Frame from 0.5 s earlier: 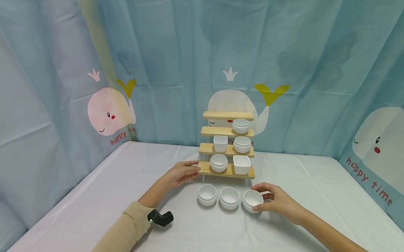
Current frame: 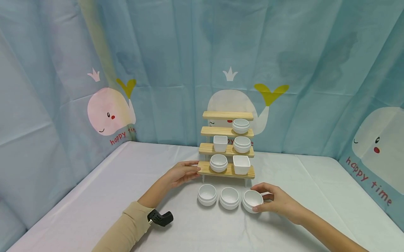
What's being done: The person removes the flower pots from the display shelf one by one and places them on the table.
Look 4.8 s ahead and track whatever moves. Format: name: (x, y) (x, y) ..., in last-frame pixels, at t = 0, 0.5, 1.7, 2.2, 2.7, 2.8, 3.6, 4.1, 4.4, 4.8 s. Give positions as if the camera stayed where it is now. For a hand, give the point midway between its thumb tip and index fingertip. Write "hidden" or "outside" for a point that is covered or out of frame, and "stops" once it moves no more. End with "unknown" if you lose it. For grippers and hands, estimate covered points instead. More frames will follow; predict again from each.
right hand: (248, 201) (252, 198) (255, 178) (255, 169) (256, 159) (256, 157) (253, 142) (251, 135) (250, 131) (248, 127)

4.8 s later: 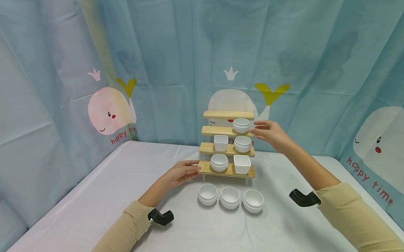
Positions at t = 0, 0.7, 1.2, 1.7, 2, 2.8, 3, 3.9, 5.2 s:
round white flower pot: (241, 126) (241, 126) (241, 126) (241, 126) (242, 125) (246, 127) (246, 126) (252, 131) (263, 148)
right hand: (249, 126) (244, 123) (241, 122) (240, 122) (240, 122) (243, 123) (243, 124) (250, 128) (262, 146)

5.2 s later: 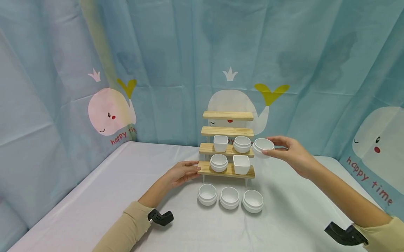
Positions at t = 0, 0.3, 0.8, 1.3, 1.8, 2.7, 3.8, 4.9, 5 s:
round white flower pot: (263, 148) (266, 152) (270, 165) (274, 174) (276, 184) (277, 196) (276, 204) stops
right hand: (261, 146) (264, 151) (269, 163) (272, 173) (274, 183) (276, 196) (276, 205) (276, 195) (275, 192)

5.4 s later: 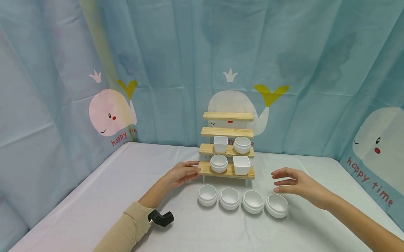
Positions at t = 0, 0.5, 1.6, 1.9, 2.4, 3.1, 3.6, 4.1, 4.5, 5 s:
right hand: (271, 183) (265, 174) (250, 154) (243, 147) (233, 141) (226, 137) (221, 136) (218, 136) (215, 137) (213, 140)

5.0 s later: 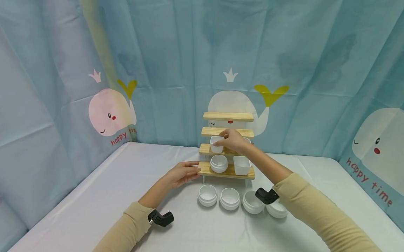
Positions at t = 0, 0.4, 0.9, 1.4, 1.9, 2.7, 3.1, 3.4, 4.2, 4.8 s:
square white flower pot: (217, 144) (216, 144) (216, 144) (214, 143) (215, 143) (214, 149) (213, 157) (214, 163) (211, 184) (209, 202)
right hand: (213, 140) (212, 141) (212, 140) (211, 139) (212, 140) (210, 146) (210, 154) (210, 160) (207, 184) (206, 203)

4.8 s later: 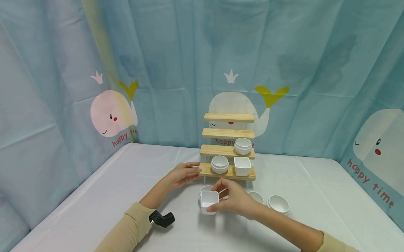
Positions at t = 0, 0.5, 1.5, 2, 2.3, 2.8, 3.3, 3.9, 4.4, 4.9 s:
square white flower pot: (210, 202) (208, 210) (206, 214) stops
right hand: (206, 203) (205, 212) (203, 218) (206, 206) (210, 192) (221, 166) (236, 147) (244, 143) stops

